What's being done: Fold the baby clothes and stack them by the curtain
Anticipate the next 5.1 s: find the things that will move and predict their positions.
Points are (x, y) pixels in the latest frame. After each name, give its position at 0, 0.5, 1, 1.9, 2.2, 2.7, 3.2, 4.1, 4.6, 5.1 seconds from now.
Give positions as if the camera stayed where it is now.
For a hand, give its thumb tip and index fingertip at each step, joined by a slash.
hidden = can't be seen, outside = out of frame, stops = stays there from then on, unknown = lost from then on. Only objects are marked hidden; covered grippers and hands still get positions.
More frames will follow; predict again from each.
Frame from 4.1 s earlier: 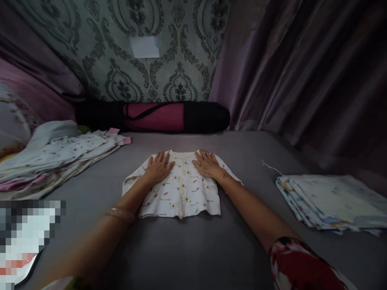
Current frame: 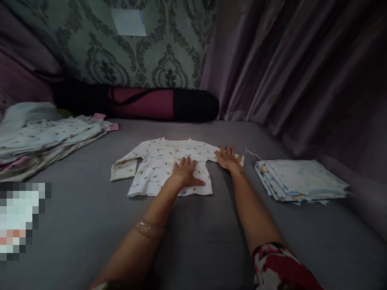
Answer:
left hand: (204, 185)/(196, 162) (167, 152)/(161, 147) (127, 166)/(120, 165) (96, 167)/(102, 161) (104, 158)/(97, 162) (97, 150)/(96, 148) (99, 149)/(93, 147) (134, 183)/(129, 186) (139, 185)/(130, 188) (137, 180)/(135, 176)
right hand: (217, 151)/(220, 147) (194, 154)/(195, 146) (192, 158)/(193, 150) (187, 152)/(186, 148) (160, 149)/(157, 149) (140, 149)/(146, 142) (136, 151)/(142, 143) (208, 180)/(212, 183) (206, 181)/(208, 182) (208, 179)/(208, 178)

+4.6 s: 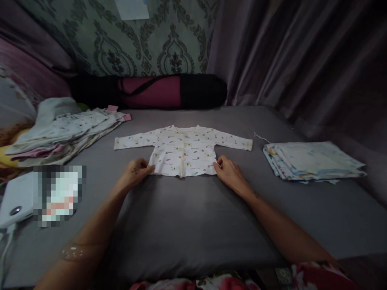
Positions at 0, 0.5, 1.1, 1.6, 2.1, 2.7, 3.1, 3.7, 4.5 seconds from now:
left hand: (156, 166)/(149, 169) (153, 163)/(151, 160) (190, 165)/(187, 151) (190, 164)/(186, 150) (188, 178)/(181, 161) (184, 197)/(184, 179) (178, 185)/(183, 178) (183, 173)/(186, 170) (154, 165)/(152, 161)
right hand: (216, 163)/(217, 165) (217, 161)/(217, 161) (191, 144)/(196, 136) (191, 148)/(192, 139) (191, 176)/(186, 163) (191, 188)/(184, 182) (184, 173)/(183, 174) (185, 161)/(187, 163) (178, 184)/(177, 167)

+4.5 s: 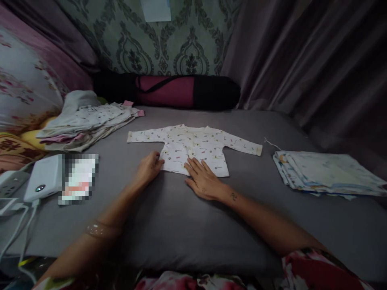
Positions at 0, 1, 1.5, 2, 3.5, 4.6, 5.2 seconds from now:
left hand: (163, 160)/(161, 157) (201, 166)/(203, 155) (207, 170)/(205, 156) (206, 169)/(205, 155) (225, 145)/(223, 134) (205, 128)/(201, 126) (189, 122)/(190, 130)
right hand: (185, 182)/(185, 165) (237, 138)/(233, 136) (258, 149)/(258, 146) (253, 141)/(252, 142) unknown

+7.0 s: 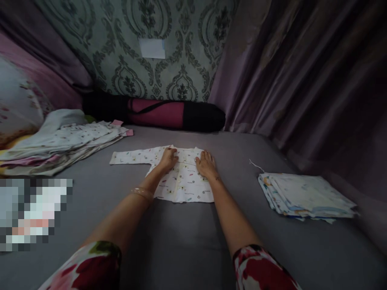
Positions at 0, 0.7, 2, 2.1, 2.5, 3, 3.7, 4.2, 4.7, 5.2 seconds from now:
right hand: (197, 158)/(203, 152) (175, 159)/(177, 152) (205, 156)/(205, 152) (203, 157)/(205, 152) (203, 156)/(205, 150) (190, 156)/(200, 151) (170, 163)/(171, 151) (186, 154)/(188, 151) (198, 156)/(202, 151) (198, 156)/(201, 151)

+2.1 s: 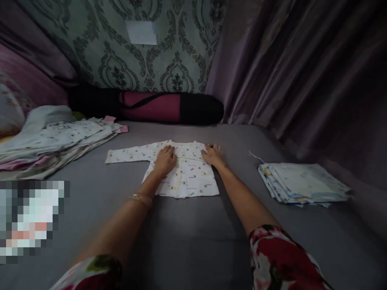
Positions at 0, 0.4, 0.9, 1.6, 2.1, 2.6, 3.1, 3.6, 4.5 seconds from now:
left hand: (173, 155)/(175, 148) (173, 155)/(175, 149) (173, 154)/(174, 149) (172, 149)/(175, 145) (175, 155)/(176, 148) (174, 155)/(174, 147) (173, 153)/(172, 146) (114, 153)/(107, 155) (113, 138)/(110, 138)
right hand: (203, 151)/(205, 146) (203, 150)/(205, 144) (190, 151)/(199, 145) (170, 159)/(170, 147) (186, 148)/(187, 146) (198, 151)/(201, 145) (198, 151)/(201, 145) (175, 155)/(174, 148) (148, 156)/(157, 146)

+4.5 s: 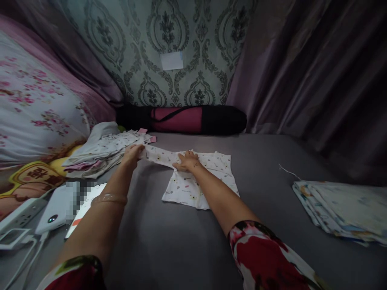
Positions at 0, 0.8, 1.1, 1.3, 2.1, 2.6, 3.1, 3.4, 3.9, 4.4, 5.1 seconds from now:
left hand: (145, 148)/(143, 148) (183, 140)/(181, 142) (184, 142)/(187, 143) (178, 153)/(179, 147) (184, 160)/(186, 155) (193, 163)/(189, 155) (192, 163)/(184, 155) (197, 161)/(193, 152) (200, 165)/(199, 157) (197, 162)/(197, 156) (197, 160)/(193, 154)
right hand: (172, 165)/(179, 156) (201, 149)/(196, 151) (212, 150)/(202, 155) (204, 158)/(202, 153) (214, 158)/(210, 156) (196, 166)/(197, 157) (213, 164)/(213, 157) (208, 162)/(208, 154) (202, 166)/(202, 157) (199, 166)/(198, 157) (208, 161)/(211, 153)

